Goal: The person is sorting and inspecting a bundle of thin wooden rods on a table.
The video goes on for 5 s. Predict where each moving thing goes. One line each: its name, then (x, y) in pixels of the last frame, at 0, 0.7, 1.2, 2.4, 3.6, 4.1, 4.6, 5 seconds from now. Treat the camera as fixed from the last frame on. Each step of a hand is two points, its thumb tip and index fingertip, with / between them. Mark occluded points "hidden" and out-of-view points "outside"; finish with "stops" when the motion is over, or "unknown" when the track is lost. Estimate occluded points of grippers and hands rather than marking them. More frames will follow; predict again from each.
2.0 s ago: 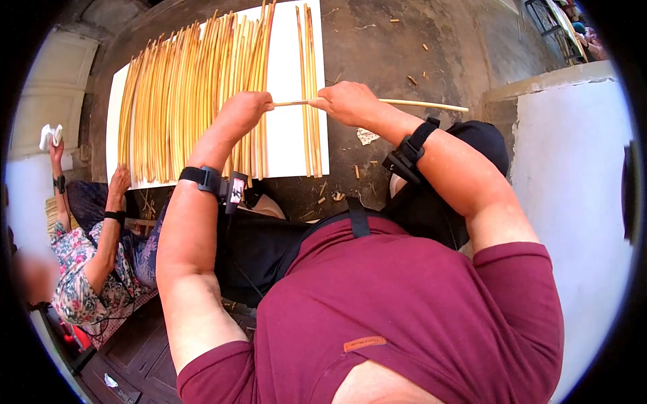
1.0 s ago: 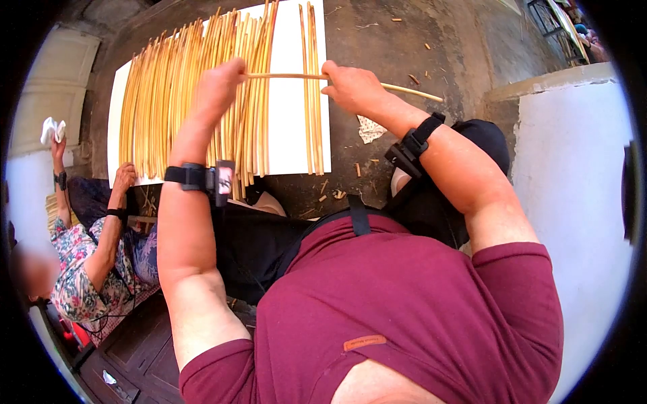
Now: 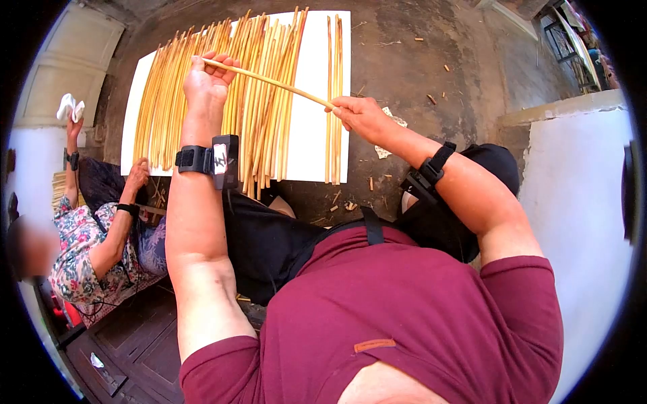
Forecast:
thin wooden rod: (271, 81) (264, 78) (247, 78) (255, 70) (293, 74) (292, 73) (299, 73) (295, 80)
left hand: (193, 56)/(213, 51) (166, 62)/(186, 57) (155, 68)/(175, 61) (209, 54)/(231, 53) (247, 38)/(267, 45) (248, 32)/(267, 40) (270, 41)/(289, 49) (264, 39)/(281, 46)
right hand: (336, 108)/(329, 110) (344, 103)/(346, 103) (340, 96)/(340, 92) (332, 103)/(339, 104) (333, 88)/(326, 108) (324, 95)/(338, 125) (323, 96)/(329, 120) (313, 115)/(326, 129)

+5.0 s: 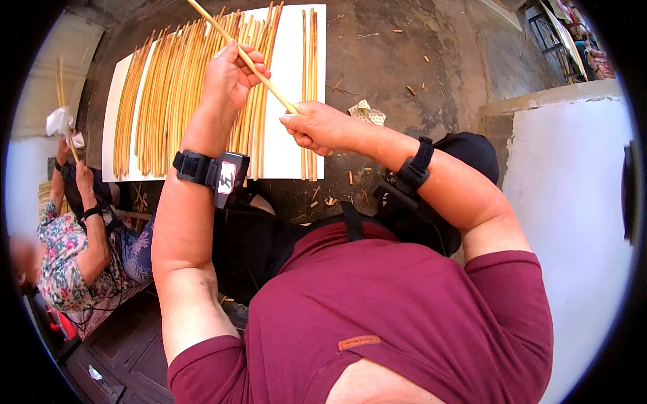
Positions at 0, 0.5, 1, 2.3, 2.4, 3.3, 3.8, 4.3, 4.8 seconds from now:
thin wooden rod: (263, 79) (271, 68) (295, 90) (296, 97) (296, 95) (295, 96) (294, 96) (295, 79) (279, 80)
left hand: (231, 39)/(248, 45) (273, 54)/(277, 57) (296, 84)/(304, 85) (303, 93)/(295, 101) (303, 89)/(296, 97) (302, 91)/(291, 81) (297, 90)/(287, 80) (298, 69)/(291, 70) (284, 91)/(279, 96)
right hand: (282, 114)/(295, 128) (301, 100)/(297, 119) (294, 125)/(291, 136) (290, 126)/(291, 142) (291, 125)/(290, 140) (298, 127)/(295, 142) (298, 125)/(293, 138) (298, 114)/(295, 125) (291, 152)/(296, 142)

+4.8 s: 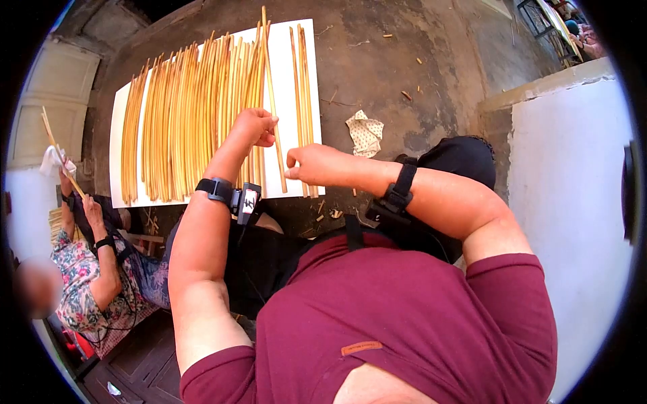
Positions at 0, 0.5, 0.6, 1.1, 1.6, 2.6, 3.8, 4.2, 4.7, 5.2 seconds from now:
thin wooden rod: (273, 101) (283, 110) (284, 110) (290, 109) stops
thin wooden rod with reddish tip: (262, 95) (262, 95) (262, 95) (262, 95) (262, 95) (262, 95) (266, 101) (269, 89) (253, 86) (211, 90)
left hand: (277, 113)/(274, 119) (286, 132)/(281, 139) (287, 132)/(282, 140) (294, 130)/(285, 138) (289, 133)/(285, 136) (275, 118)/(273, 122) (270, 126)/(266, 132) (271, 95)/(275, 101) (263, 83)/(267, 79) (203, 75)/(221, 77)
right hand: (288, 174)/(293, 164) (303, 203)/(308, 188) (305, 204)/(309, 190) (317, 198)/(318, 187) (329, 154)/(328, 152) (325, 161)/(327, 156) (318, 160)/(317, 157) (277, 128)/(273, 147) (273, 142)/(276, 151) (287, 143)/(288, 160)

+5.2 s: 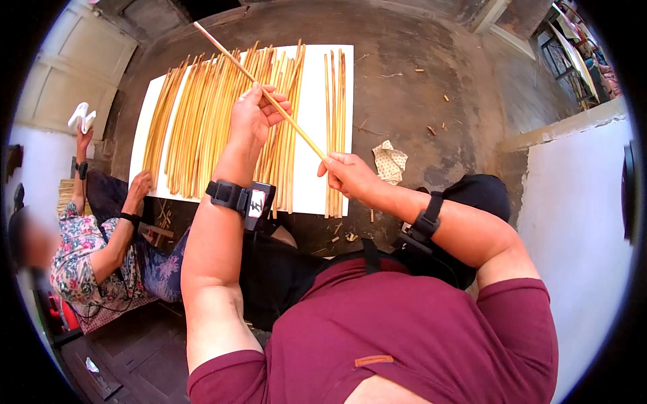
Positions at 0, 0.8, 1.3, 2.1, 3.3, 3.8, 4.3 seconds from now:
thin wooden rod with reddish tip: (267, 95) (261, 102) (294, 105) (271, 110) (336, 118) (338, 116) (339, 123)
left hand: (255, 81)/(271, 87) (252, 84)/(258, 87) (287, 86)/(298, 89) (217, 85)/(228, 85) (227, 88)/(249, 86) (221, 87)/(241, 84) (215, 81)/(235, 80)
right hand: (326, 159)/(324, 174) (329, 150)/(335, 168) (328, 141)/(325, 159) (338, 133)/(346, 135) (334, 117)/(344, 122) (338, 116)/(347, 117) (337, 125)/(345, 123)

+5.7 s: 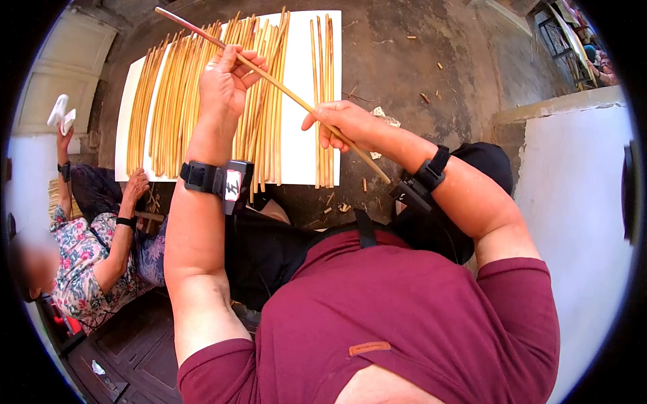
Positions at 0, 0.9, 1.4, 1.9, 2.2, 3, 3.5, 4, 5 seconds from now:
thin wooden rod with reddish tip: (283, 89) (261, 75) (266, 82) (283, 98) (274, 98) (289, 102) (278, 117) (294, 122) (298, 93)
left hand: (229, 45)/(238, 47) (226, 53)/(241, 56) (232, 61)/(250, 63) (266, 81)/(281, 75) (264, 81)/(271, 82) (305, 103)/(300, 100) (238, 79)/(245, 78) (267, 81)/(272, 81) (295, 143)/(292, 145)
right hand: (316, 106)/(308, 124) (324, 110)/(327, 114) (323, 120)/(328, 127) (324, 135)/(317, 161) (317, 144)/(313, 156) (323, 137)/(313, 153) (318, 147)/(316, 163) (322, 152)/(319, 167) (323, 118)/(317, 113)

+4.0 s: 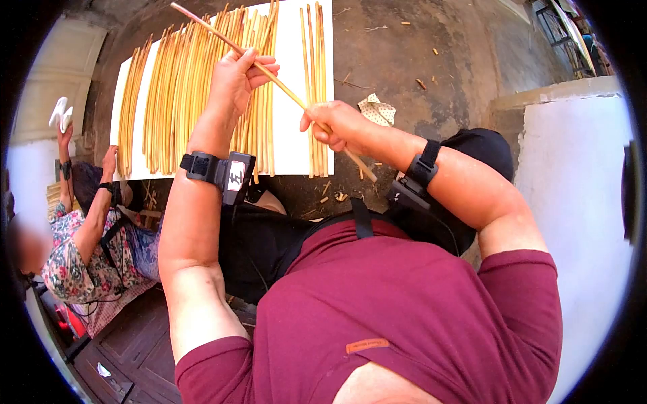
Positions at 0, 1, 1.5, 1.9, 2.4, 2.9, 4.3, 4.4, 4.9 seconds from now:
thin wooden rod with reddish tip: (281, 86) (289, 71) (295, 80) (299, 114) (304, 123) (302, 73) stops
left hand: (255, 44)/(260, 46) (286, 119)/(283, 121) (296, 124)/(290, 134) (298, 128)/(294, 138) (305, 128)/(297, 138) (305, 120)/(297, 126) (275, 45)/(277, 52) (275, 45)/(280, 51) (283, 52)/(287, 61)
right hand: (308, 111)/(305, 127) (309, 78)/(303, 76) (315, 81)/(308, 86) (309, 82)/(303, 87) (303, 87)/(297, 93) (304, 99)/(300, 104) (314, 69)/(311, 73) (304, 67)/(293, 85) (293, 73)/(280, 89)

